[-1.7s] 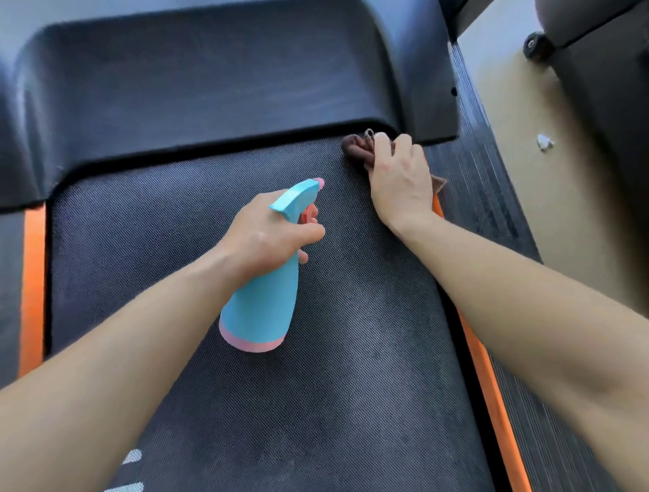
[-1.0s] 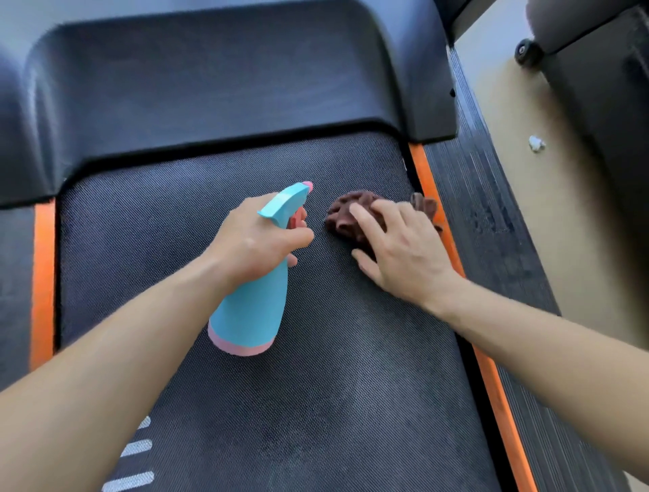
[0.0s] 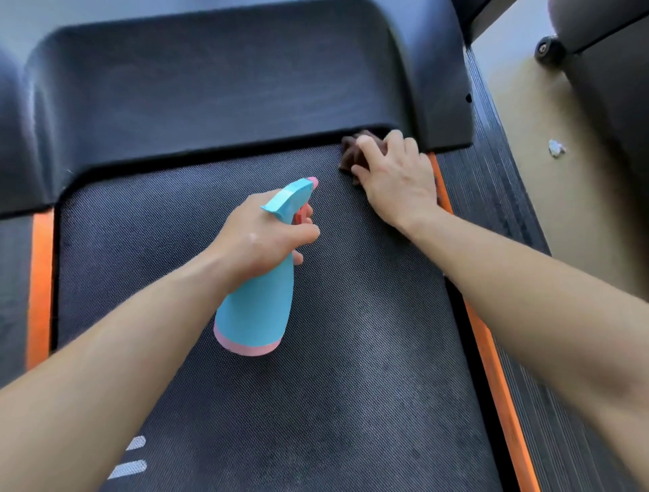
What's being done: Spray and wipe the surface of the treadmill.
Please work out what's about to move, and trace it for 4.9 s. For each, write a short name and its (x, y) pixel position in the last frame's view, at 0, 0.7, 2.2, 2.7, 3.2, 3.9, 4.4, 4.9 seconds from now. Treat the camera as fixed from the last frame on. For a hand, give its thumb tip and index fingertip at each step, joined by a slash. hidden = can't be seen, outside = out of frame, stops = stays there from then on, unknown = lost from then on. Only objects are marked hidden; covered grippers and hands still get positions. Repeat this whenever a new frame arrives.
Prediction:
blue and pink spray bottle: (261, 291) (263, 302) (310, 483) outside outside (229, 479) (231, 490) outside
brown cloth: (365, 152) (368, 172) (415, 423) (413, 468) (431, 354) (370, 294) (349, 338) (370, 356)
left hand: (315, 226)/(317, 201) (322, 244)/(322, 212) (384, 429)/(368, 424) (346, 458)/(325, 459) (319, 447)/(309, 405) (289, 396)/(286, 362) (290, 410)/(290, 377) (313, 433)/(313, 392)
right hand: (358, 169)/(369, 146) (363, 191)/(376, 169) (397, 443)/(420, 421) (397, 490)/(421, 470) (416, 372)/(442, 350) (359, 302)/(374, 281) (340, 352)/(355, 330) (362, 373)/(378, 351)

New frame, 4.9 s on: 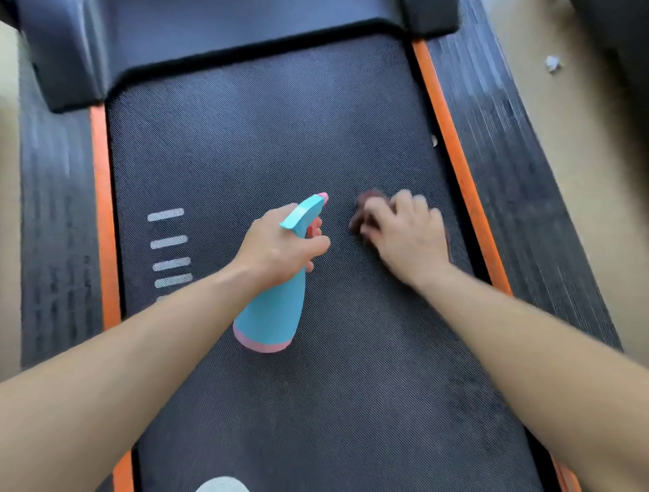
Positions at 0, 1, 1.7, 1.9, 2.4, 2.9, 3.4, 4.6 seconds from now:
blue and pink spray bottle: (276, 295) (331, 290) (326, 336) (313, 339) (305, 291) (302, 288) (305, 283) (270, 393)
brown cloth: (371, 211) (441, 305) (432, 338) (437, 334) (425, 222) (425, 187) (437, 210) (413, 329)
left hand: (325, 239)/(324, 218) (395, 255)/(387, 244) (394, 314)/(378, 305) (383, 314)/(370, 303) (366, 245)/(365, 227) (360, 242)/(359, 227) (363, 237)/(365, 221) (331, 333)/(333, 314)
right hand: (365, 224)/(378, 207) (427, 324)/(448, 308) (421, 355)/(440, 340) (425, 346)/(444, 335) (417, 239)/(435, 224) (416, 195)/(434, 187) (428, 217)/(448, 211) (400, 346)/(421, 331)

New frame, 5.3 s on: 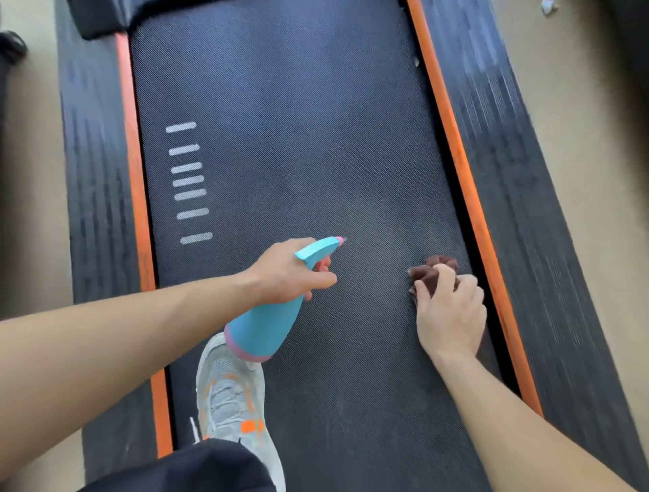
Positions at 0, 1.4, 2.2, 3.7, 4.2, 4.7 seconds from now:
blue and pink spray bottle: (272, 312) (224, 288) (215, 290) (212, 284) (170, 327) (165, 283)
brown cloth: (434, 275) (360, 159) (312, 256) (310, 251) (301, 200) (261, 221)
left hand: (331, 277)/(319, 271) (272, 237)/(271, 226) (258, 235)/(256, 220) (253, 232)/(238, 236) (211, 267)/(215, 258) (193, 227)/(195, 219)
right hand: (420, 287)/(442, 277) (352, 169)/(369, 157) (308, 268)/(320, 255) (305, 266)/(315, 249) (292, 211)/(309, 196) (260, 240)/(268, 224)

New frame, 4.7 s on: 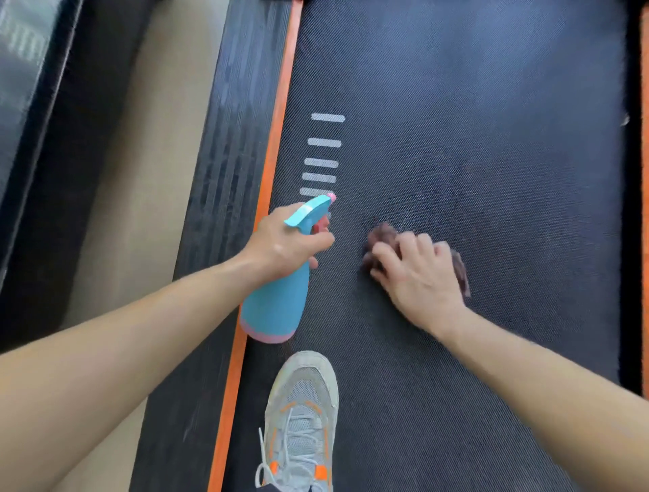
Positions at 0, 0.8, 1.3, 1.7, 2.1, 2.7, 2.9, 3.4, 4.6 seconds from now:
blue and pink spray bottle: (281, 288) (294, 297) (289, 295) (282, 280) (271, 285) (297, 307) (320, 300) (367, 300) (235, 340)
brown cloth: (384, 246) (387, 213) (368, 259) (345, 264) (352, 181) (402, 210) (419, 268) (470, 295) (376, 231)
left hand: (327, 238)/(329, 229) (342, 247)/(339, 235) (334, 245)/(334, 236) (321, 227)/(323, 216) (307, 231)/(309, 218) (345, 254)/(353, 223) (377, 253)/(382, 226) (429, 259)/(434, 236) (283, 278)/(272, 277)
right hand: (377, 265)/(390, 251) (379, 227)/(398, 210) (364, 276)/(379, 258) (340, 286)/(353, 269) (342, 201)/(361, 187) (392, 226)/(413, 214) (413, 288)/(429, 269) (461, 315)/(478, 298) (368, 244)/(388, 231)

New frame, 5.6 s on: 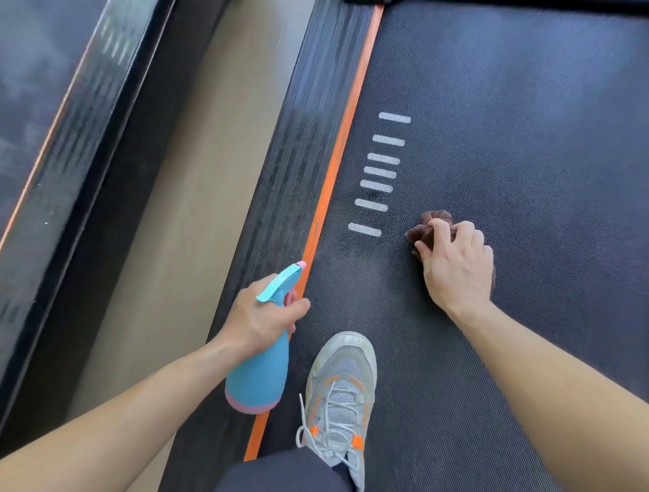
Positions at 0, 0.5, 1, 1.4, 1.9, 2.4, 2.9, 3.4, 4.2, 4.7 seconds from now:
blue and pink spray bottle: (262, 358) (301, 289) (291, 269) (288, 256) (289, 259) (293, 260) (300, 249) (310, 253) (307, 262) (301, 257)
brown cloth: (430, 231) (431, 197) (420, 109) (348, 232) (343, 242) (353, 212) (399, 161) (387, 158) (388, 233) (381, 165)
left hand: (306, 303)/(294, 302) (345, 237)/(342, 226) (338, 220)/(339, 195) (322, 201)/(322, 164) (322, 204)/(322, 167) (332, 205)/(329, 182) (342, 197)/(340, 186) (352, 198)/(351, 172) (348, 207)/(346, 191) (342, 205)/(340, 176)
right hand: (422, 243)/(443, 232) (421, 208)/(444, 198) (409, 114)/(428, 103) (346, 254)/(350, 241) (344, 258)/(346, 245) (353, 231)/(358, 217) (391, 176)/(406, 166) (376, 174)/(389, 160) (387, 255)/(390, 230) (372, 186)/(383, 170)

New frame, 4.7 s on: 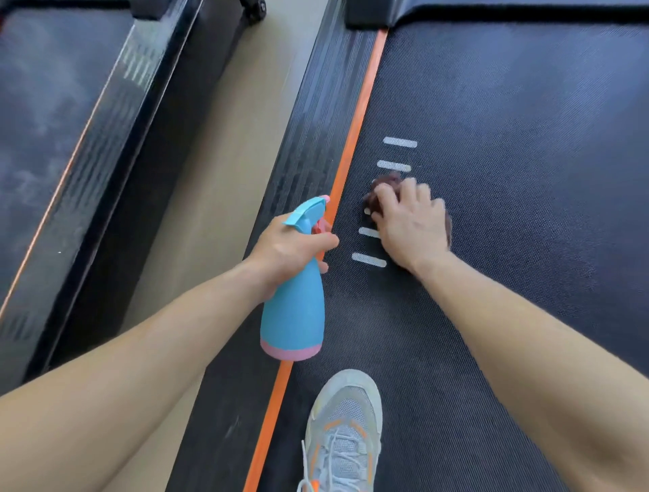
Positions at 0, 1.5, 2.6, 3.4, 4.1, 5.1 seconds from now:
blue and pink spray bottle: (296, 294) (424, 345) (305, 470) outside outside outside
brown cloth: (385, 192) (551, 318) (439, 329) (436, 333) (382, 271) (333, 290)
left hand: (340, 239)/(338, 208) (513, 300)/(521, 246) (348, 409)/(345, 382) (297, 471)/(287, 472) (314, 458)/(306, 450) (273, 421)/(260, 378)
right hand: (377, 213)/(389, 197) (538, 345)/(557, 323) (430, 351)/(443, 323) (427, 352)/(446, 326) (374, 287)/(389, 259) (326, 310)/(338, 289)

